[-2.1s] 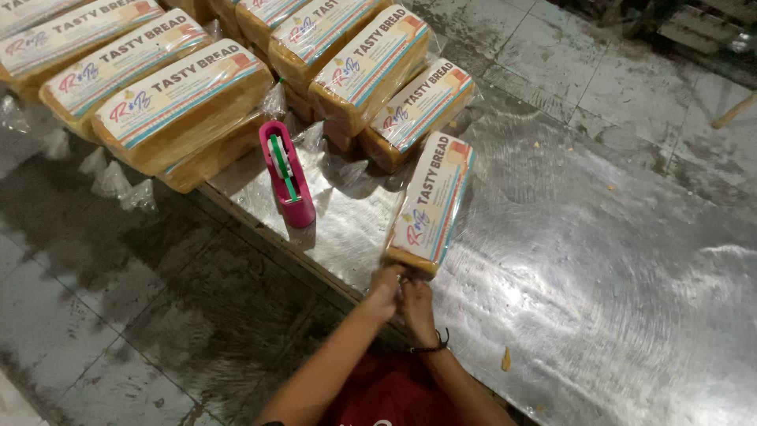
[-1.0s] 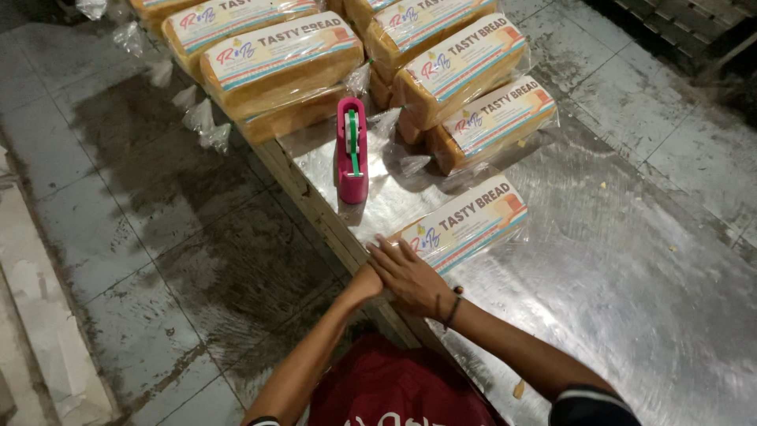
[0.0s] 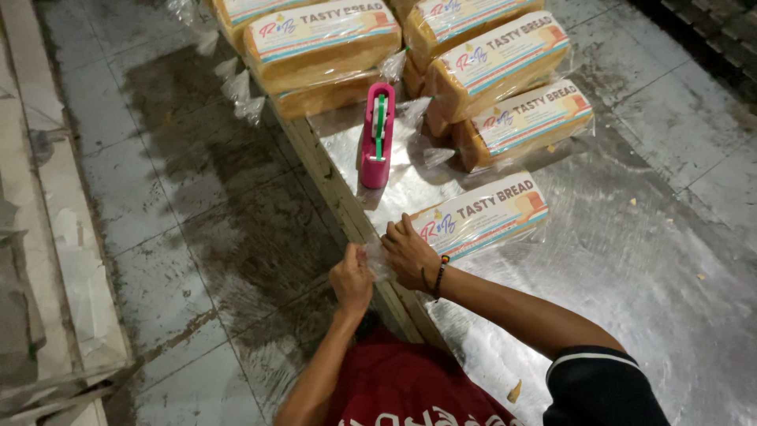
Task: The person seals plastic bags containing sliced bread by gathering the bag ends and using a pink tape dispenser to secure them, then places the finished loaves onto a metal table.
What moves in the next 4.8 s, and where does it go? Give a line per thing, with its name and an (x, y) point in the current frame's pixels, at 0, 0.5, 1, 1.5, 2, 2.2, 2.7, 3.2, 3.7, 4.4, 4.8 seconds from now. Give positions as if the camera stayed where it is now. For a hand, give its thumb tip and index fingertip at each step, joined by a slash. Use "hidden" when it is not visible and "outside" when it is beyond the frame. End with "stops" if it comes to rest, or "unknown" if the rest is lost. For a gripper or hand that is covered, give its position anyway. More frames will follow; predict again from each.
bagged loaf of sliced bread: (478, 220) (479, 219) (480, 219) (480, 221) (476, 225) (479, 224) (479, 227) (477, 228) (480, 227) (485, 234) (490, 244)
left hand: (364, 246)/(363, 255) (392, 281)/(379, 284) (374, 270)/(371, 270) (380, 265)/(382, 267) (355, 255)/(350, 258) (378, 278)/(381, 271) (386, 274)/(375, 262) (368, 249)/(356, 270) (378, 266)/(374, 269) (385, 275)/(381, 243) (399, 302)/(401, 311)
right hand: (395, 270)/(394, 246) (393, 264)/(398, 245) (393, 268)/(398, 252) (391, 272)/(400, 257) (391, 278)/(400, 259) (391, 280)/(401, 259) (396, 283)/(403, 264) (392, 280)/(391, 257) (394, 279)/(400, 257) (397, 285)/(396, 260) (410, 309)/(407, 286)

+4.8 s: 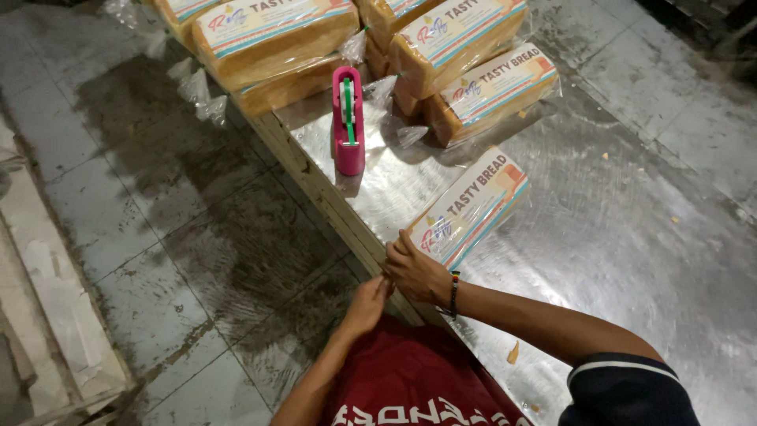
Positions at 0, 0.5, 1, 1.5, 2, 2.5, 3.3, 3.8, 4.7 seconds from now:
bagged loaf of sliced bread: (467, 209) (463, 212) (467, 215) (475, 221) (474, 219) (467, 232) (500, 209) (495, 187) (492, 186)
strip of green tape: hidden hidden hidden hidden hidden hidden hidden (351, 152) (479, 270)
left hand: (387, 281)/(390, 289) (404, 297)/(392, 278) (411, 295)/(420, 297) (420, 322)/(406, 299) (419, 300)/(419, 310) (425, 311)/(425, 320) (349, 122)/(349, 134) (352, 160)/(351, 161) (475, 270)/(469, 266)
right hand: (398, 285)/(392, 263) (409, 296)/(411, 282) (427, 301)/(418, 300) (432, 305)/(426, 294) (455, 319)/(432, 301) (437, 312)/(429, 315) (505, 287)/(496, 282) (483, 260)/(479, 257) (479, 270)/(472, 267)

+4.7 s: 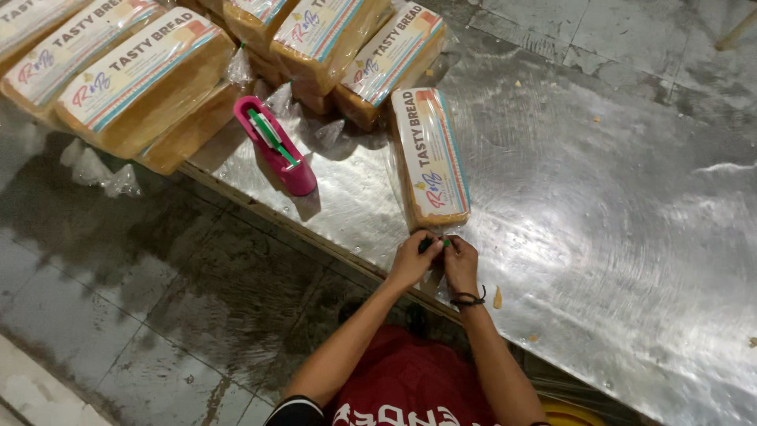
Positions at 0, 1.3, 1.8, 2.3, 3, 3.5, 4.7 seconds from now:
bagged loaf of sliced bread: (428, 157) (441, 159) (450, 152) (462, 155) (469, 150) (468, 159) (475, 177)
left hand: (440, 244)/(434, 242) (437, 242)/(434, 239) (484, 245)/(471, 226) (503, 236)/(519, 233) (499, 237)/(507, 233) (509, 228)/(522, 224) (458, 244)/(451, 235)
right hand: (446, 241)/(439, 240) (445, 244)/(439, 243) (457, 243)/(461, 241) (490, 247)/(491, 247) (495, 238)/(492, 240) (500, 245)/(496, 229) (489, 251)/(495, 250)

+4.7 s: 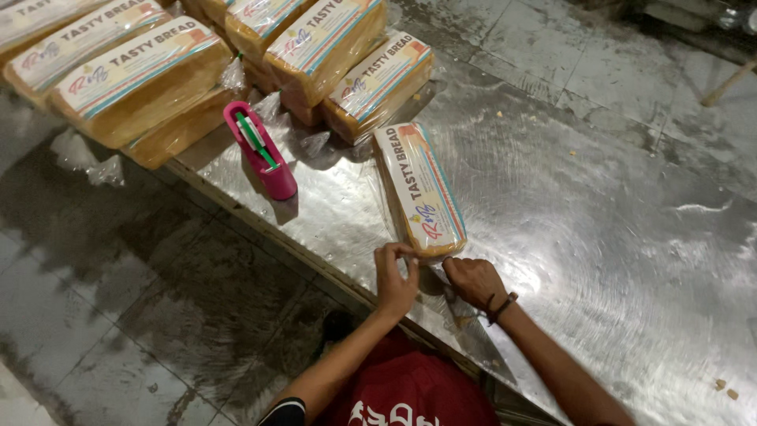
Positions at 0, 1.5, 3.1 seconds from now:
bagged loaf of sliced bread: (420, 189) (355, 33) (372, 51)
left hand: (415, 259)/(408, 249) (313, 92)/(321, 94) (255, 80)/(236, 45)
right hand: (449, 270)/(455, 270) (325, 114)/(322, 111) (481, 186)/(473, 184)

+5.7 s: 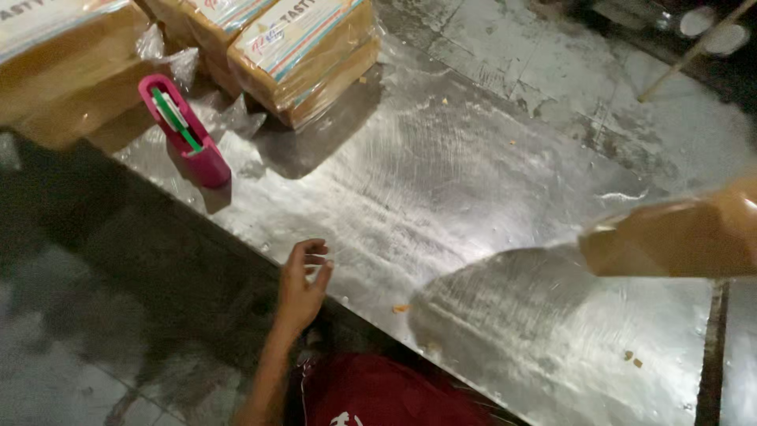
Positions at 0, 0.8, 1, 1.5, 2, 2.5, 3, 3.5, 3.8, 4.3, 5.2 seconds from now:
bagged loaf of sliced bread: (674, 237) (367, 125) (358, 131) (358, 133) (340, 139) (336, 151) (335, 162) (337, 159) (340, 157) (334, 150) (347, 157)
left hand: (332, 265)/(323, 243) (326, 149)/(329, 144) (288, 193)/(279, 187) (318, 255)/(313, 240) (288, 222)/(307, 210) (295, 214)/(265, 181) (296, 217)/(304, 185) (291, 212)/(288, 174) (296, 204)/(293, 183) (284, 189)/(267, 177) (284, 174)/(288, 178)
right hand: outside/(750, 199) (399, 211)/(398, 217) (366, 235)/(372, 232) (304, 231)/(303, 223) (244, 211)/(239, 204) (314, 197)/(336, 177) (353, 184)/(360, 175) (345, 197)/(348, 184) (330, 200)/(347, 191) (371, 126)/(377, 112) (396, 118)/(393, 94)

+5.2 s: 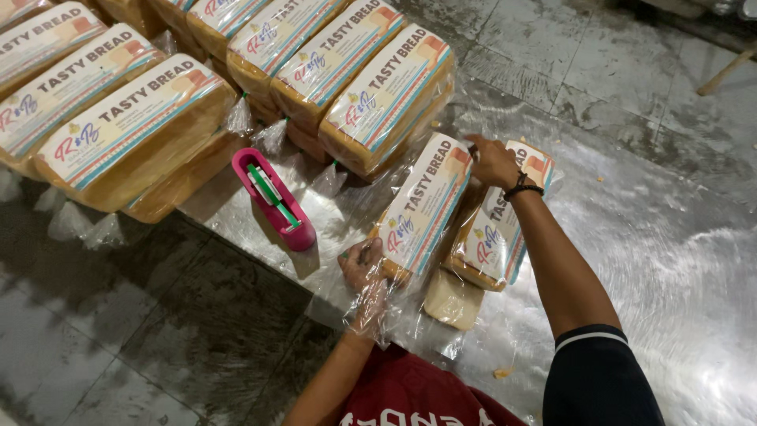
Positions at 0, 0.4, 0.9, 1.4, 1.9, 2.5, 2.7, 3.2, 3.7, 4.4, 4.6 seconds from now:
left hand: (377, 240)/(377, 241) (377, 240)/(374, 245) (374, 238)/(373, 241) (365, 237)/(368, 245) (380, 242)/(373, 250) (346, 251)/(351, 241) (332, 266)/(348, 254) (452, 170)/(421, 145) (396, 268)/(390, 215) (402, 282)/(381, 220) (395, 277)/(379, 220)
right hand: (476, 165)/(468, 139) (419, 183)/(433, 147) (434, 181)/(440, 148) (420, 194)/(433, 162) (448, 154)/(461, 135) (375, 279)/(366, 243) (365, 291)/(355, 271) (358, 307)/(355, 290) (365, 316)/(354, 302) (436, 154)/(460, 143) (441, 175)/(445, 167)

